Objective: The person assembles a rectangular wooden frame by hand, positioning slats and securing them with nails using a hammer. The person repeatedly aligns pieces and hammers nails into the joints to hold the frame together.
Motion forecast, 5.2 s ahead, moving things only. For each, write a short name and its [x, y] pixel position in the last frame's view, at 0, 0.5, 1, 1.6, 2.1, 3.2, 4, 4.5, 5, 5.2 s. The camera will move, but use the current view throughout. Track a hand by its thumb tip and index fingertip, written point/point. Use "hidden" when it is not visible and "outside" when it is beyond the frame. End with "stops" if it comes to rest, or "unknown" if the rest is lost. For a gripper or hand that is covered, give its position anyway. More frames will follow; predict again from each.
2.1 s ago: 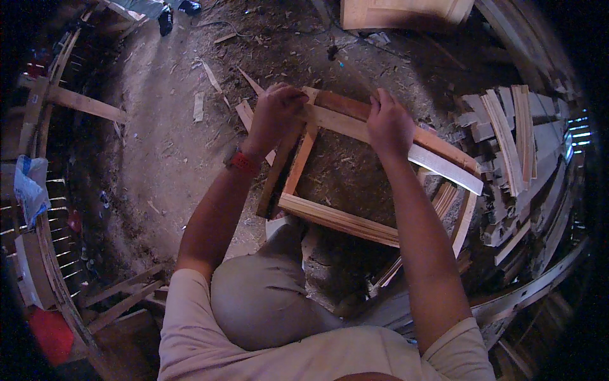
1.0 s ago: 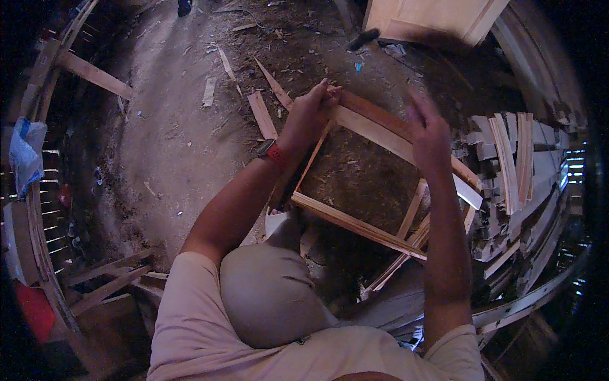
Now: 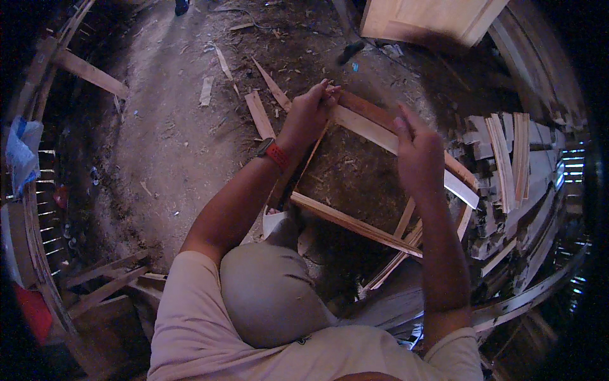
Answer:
hammer with wooden handle: [373, 76] [368, 94] [411, 120] [422, 119] [420, 106] [372, 84] [371, 75] [380, 66] [376, 64] [375, 66]
pale wooden slat: [392, 142] [391, 141] [405, 151] [405, 150] [409, 153] [402, 150] [398, 149] [398, 146] [391, 143] [389, 142]
left hand: [336, 98]/[332, 85] [335, 99]/[332, 90] [329, 98]/[331, 93] [386, 153]/[404, 133] [388, 146]/[404, 127] [385, 148]/[395, 132] [380, 149]/[390, 133] [355, 127]/[361, 104] [331, 97]/[336, 94] [331, 101]/[336, 97]
right hand: [397, 121]/[399, 108] [396, 132]/[400, 120] [406, 163]/[421, 151] [412, 163]/[424, 149] [425, 147]/[430, 136] [408, 123]/[409, 109] [395, 105]/[397, 101] [391, 101]/[393, 97] stops

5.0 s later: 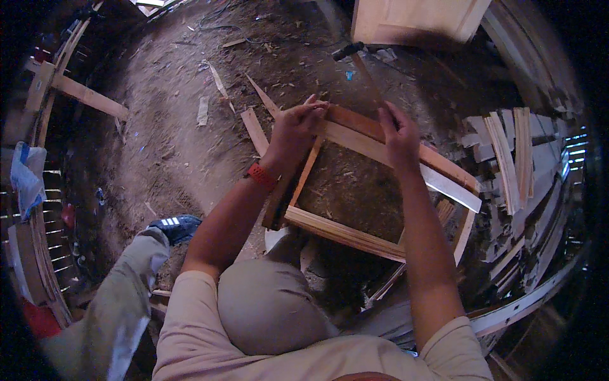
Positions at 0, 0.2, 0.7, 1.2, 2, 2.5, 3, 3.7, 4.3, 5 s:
hammer with wooden handle: [364, 72] [363, 75] [390, 65] [360, 93] [371, 88] [351, 115] [351, 115] [384, 87] [427, 140] [434, 145]
pale wooden slat: [384, 154] [383, 154] [397, 159] [390, 155] [392, 159] [386, 157] [385, 155] [393, 158] [396, 158] [403, 160]
left hand: [320, 112]/[326, 108] [320, 116]/[326, 111] [325, 116]/[330, 112] [325, 115]/[329, 114] [325, 115]/[326, 112] [323, 116]/[328, 113] [325, 115]/[330, 111] [323, 116]/[330, 113] [359, 166]/[369, 141] [379, 150]/[393, 131]
right hand: [381, 111]/[383, 104] [379, 113]/[383, 105] [404, 111]/[403, 105] [391, 138]/[391, 127] [395, 137]/[397, 126] [389, 141]/[392, 132] [389, 139]/[391, 128] [401, 140]/[407, 131] [422, 180]/[438, 163] [424, 184]/[440, 163]

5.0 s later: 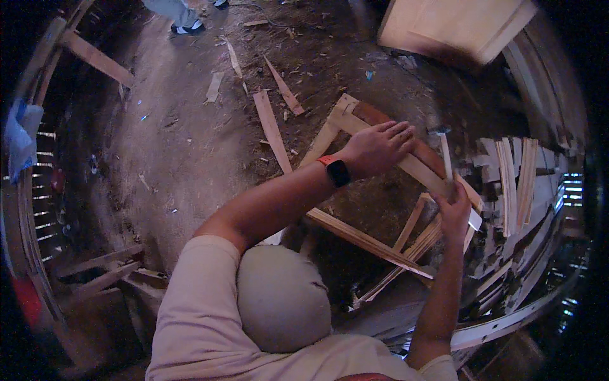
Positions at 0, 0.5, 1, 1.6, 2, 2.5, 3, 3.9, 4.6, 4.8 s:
hammer with wooden handle: [446, 158] [427, 150] [435, 153] [439, 149] [388, 108] [386, 99] [376, 111] [383, 104] [424, 78] [386, 100]
rectangular wooden frame: [379, 194] [394, 200] [389, 199] [386, 193] [381, 193] stops
pale wooden slat: [415, 167] [413, 169] [411, 167] [413, 164] [406, 164] [403, 162] [402, 162] [405, 162] [412, 162] [404, 160]
left hand: [396, 154]/[413, 137] [383, 149]/[404, 131] [398, 149]/[414, 129] [398, 151]/[413, 129] [401, 152]/[408, 136] stops
right hand: [432, 194]/[449, 176] [422, 187]/[440, 175] [425, 189]/[444, 178] [433, 186]/[448, 173] [418, 154]/[417, 138] [413, 144]/[418, 127] [412, 144]/[416, 131] [417, 146]/[421, 128] stops

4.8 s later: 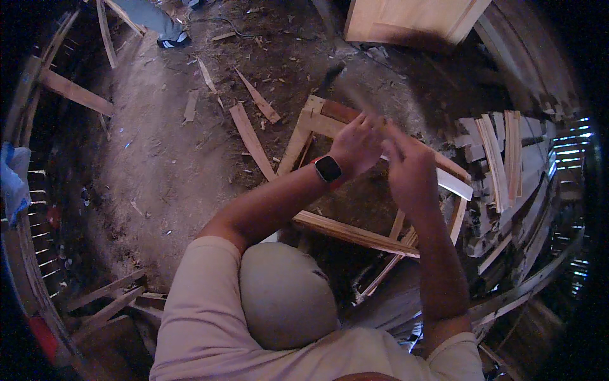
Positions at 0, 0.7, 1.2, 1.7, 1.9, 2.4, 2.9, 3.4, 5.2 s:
hammer with wooden handle: [356, 97] [410, 69] [370, 79] [338, 122] [401, 67] [373, 86] [342, 120] [416, 71] [367, 74]
pale wooden slat: [384, 153] [395, 153] [389, 153] [406, 158] [394, 152] [392, 154] [401, 154] [397, 152] [388, 149]
right hand: [392, 140]/[393, 120] [395, 136]/[399, 118] [392, 141]/[395, 122] [380, 151]/[380, 133] [390, 143]/[394, 123] [389, 144]/[393, 128] [384, 146]/[384, 126] [398, 136]/[400, 119] [383, 146]/[385, 117]

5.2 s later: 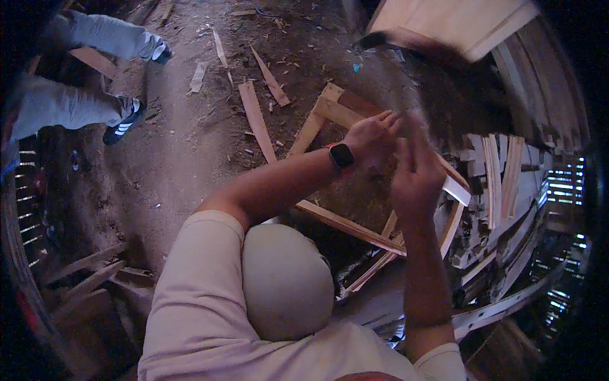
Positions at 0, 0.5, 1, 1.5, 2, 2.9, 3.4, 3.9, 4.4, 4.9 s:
hammer with wooden handle: [395, 72] [353, 118] [492, 171] [469, 204] [471, 205] [474, 214] [470, 214] [466, 218] [493, 256] [482, 281]
rectangular wooden frame: [366, 179] [366, 179] [378, 185] [387, 191] [383, 187] [360, 184] [374, 188] [386, 173] stops
pale wooden slat: [396, 149] [411, 157] [398, 148] [399, 153] [398, 156] [395, 144] [397, 150] [406, 139] [423, 153] [423, 153]
left hand: [392, 145]/[409, 125] [396, 140]/[408, 120] [382, 135]/[402, 120] [373, 138]/[401, 131] [377, 145]/[402, 136] [278, 150]/[285, 145] [280, 143]/[287, 151] [282, 82]/[280, 89] [384, 285]/[381, 274] [395, 268]/[392, 267]
right hand: [398, 145]/[405, 118] [385, 164]/[389, 135] [472, 201]/[476, 202] [448, 222]/[456, 222] [448, 220]/[454, 222] [446, 233]/[455, 224] [449, 228]/[450, 225] [442, 229]/[442, 231] [476, 267]/[470, 268] [467, 283]/[460, 285]

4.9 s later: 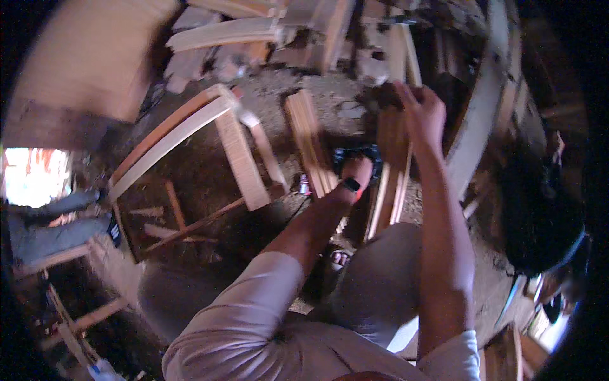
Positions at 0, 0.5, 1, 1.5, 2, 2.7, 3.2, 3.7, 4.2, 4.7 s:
hammer with wooden handle: [410, 52] [399, 51] [395, 52] [349, 87] [313, 100] [318, 149] [305, 186] [311, 188] [316, 189] [305, 185]
rectangular wooden frame: [192, 173] [192, 173] [192, 173] [192, 173] [192, 173] [191, 193] [183, 201] stops
pale wooden slat: [167, 143] [167, 143] [167, 143] [167, 143] [167, 143] [167, 159] [162, 170] stops
left hand: [363, 162]/[363, 164] [370, 167]/[368, 167] [374, 174]/[372, 169] [244, 255]/[243, 247] [229, 244]/[233, 236] [220, 175]/[223, 174] [230, 162]/[238, 165] [227, 161]/[235, 166] [227, 161]/[236, 165] [230, 169]/[233, 172]
right hand: [396, 83]/[404, 92] [393, 84]/[401, 89] [383, 82]/[392, 91] [351, 129]/[348, 131] [300, 138]/[311, 149] [282, 187]/[301, 197] [262, 212]/[282, 218] [274, 217]/[287, 225] [280, 220]/[293, 226] [266, 214]/[283, 223]

